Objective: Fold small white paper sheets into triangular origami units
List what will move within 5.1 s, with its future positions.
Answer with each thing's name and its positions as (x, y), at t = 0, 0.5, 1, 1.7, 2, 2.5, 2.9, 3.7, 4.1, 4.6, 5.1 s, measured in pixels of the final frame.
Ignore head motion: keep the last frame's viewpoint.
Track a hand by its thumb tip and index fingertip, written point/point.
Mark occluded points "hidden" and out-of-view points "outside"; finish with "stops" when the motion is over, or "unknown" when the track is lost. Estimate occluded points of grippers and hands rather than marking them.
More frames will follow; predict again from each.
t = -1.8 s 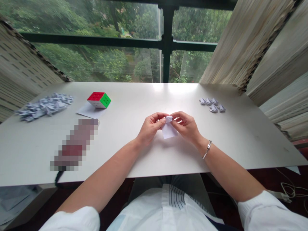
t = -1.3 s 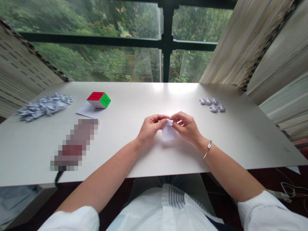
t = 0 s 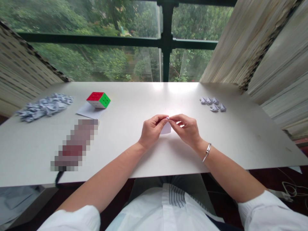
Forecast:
right hand: (170, 121)/(168, 121) (171, 120)/(169, 120) (169, 124)/(169, 120) (172, 122)/(170, 119) (175, 121)/(172, 119) (173, 121)/(171, 121) (170, 122)/(171, 119) (172, 120)/(171, 123) (173, 119)/(174, 123) (173, 118)/(174, 122) (170, 119)/(171, 123)

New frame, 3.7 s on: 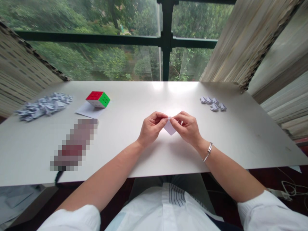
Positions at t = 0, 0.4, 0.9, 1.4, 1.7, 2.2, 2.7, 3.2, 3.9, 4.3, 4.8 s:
white origami paper: (169, 126) (170, 125) (170, 127) (169, 128) (169, 126) (167, 127) (167, 128) (168, 127) (169, 129) (167, 128) (165, 131)
right hand: (172, 120)/(170, 123) (173, 118)/(174, 123) (173, 118)/(174, 122) (170, 119)/(170, 122) (170, 118)/(172, 121) (170, 119)/(170, 120) (169, 120)/(169, 121) (171, 118)/(172, 119) (171, 119)/(171, 121) (169, 119)/(170, 122) (166, 123)/(171, 128)

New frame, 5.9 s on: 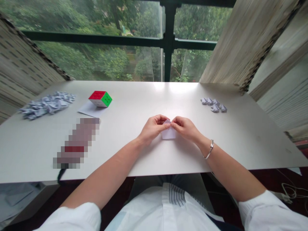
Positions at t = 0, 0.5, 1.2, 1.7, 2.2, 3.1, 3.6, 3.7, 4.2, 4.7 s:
left hand: (172, 125)/(170, 122) (169, 127)/(170, 119) (167, 119)/(166, 118) (168, 120)/(168, 118) (170, 122)/(168, 120) stops
right hand: (171, 124)/(172, 127) (171, 123)/(173, 126) (171, 124)/(169, 122) (171, 124)/(167, 124) (171, 122)/(170, 122) (171, 120)/(173, 122) stops

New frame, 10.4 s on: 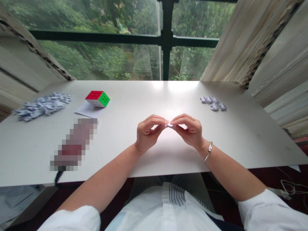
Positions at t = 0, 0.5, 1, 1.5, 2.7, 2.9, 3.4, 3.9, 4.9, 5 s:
left hand: (167, 127)/(168, 126) (167, 127)/(167, 125) (169, 121)/(165, 119) (170, 123)/(166, 119) (168, 120)/(165, 120) (167, 120)/(166, 118) (168, 121)/(165, 118) (166, 120)/(163, 114) (167, 120)/(164, 117) (167, 119)/(163, 117)
right hand: (172, 127)/(171, 127) (172, 126)/(173, 127) (170, 120)/(171, 121) (168, 120)/(170, 120) (170, 120)/(171, 120) (171, 123)/(168, 121) (172, 117)/(173, 119) (171, 125)/(166, 123) (166, 124)/(169, 122) (165, 123)/(169, 122)

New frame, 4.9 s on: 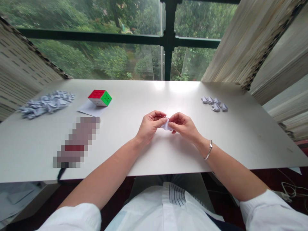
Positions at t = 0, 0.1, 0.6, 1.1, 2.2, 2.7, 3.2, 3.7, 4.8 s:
white origami paper: (166, 124) (166, 124) (167, 123) (165, 119) (165, 120) (165, 118) (165, 117) (165, 119) (166, 120)
left hand: (169, 119)/(165, 116) (168, 119)/(165, 116) (170, 121)/(168, 117) (166, 115)/(163, 112) (170, 120)/(165, 110) (167, 120)/(162, 107) (169, 121)/(164, 109) (169, 123)/(167, 114) (167, 122)/(168, 115)
right hand: (167, 123)/(170, 121) (167, 122)/(170, 121) (167, 121)/(172, 125) (172, 117)/(172, 124) (168, 121)/(173, 126) (174, 119)/(169, 118) (170, 123)/(169, 124) stops

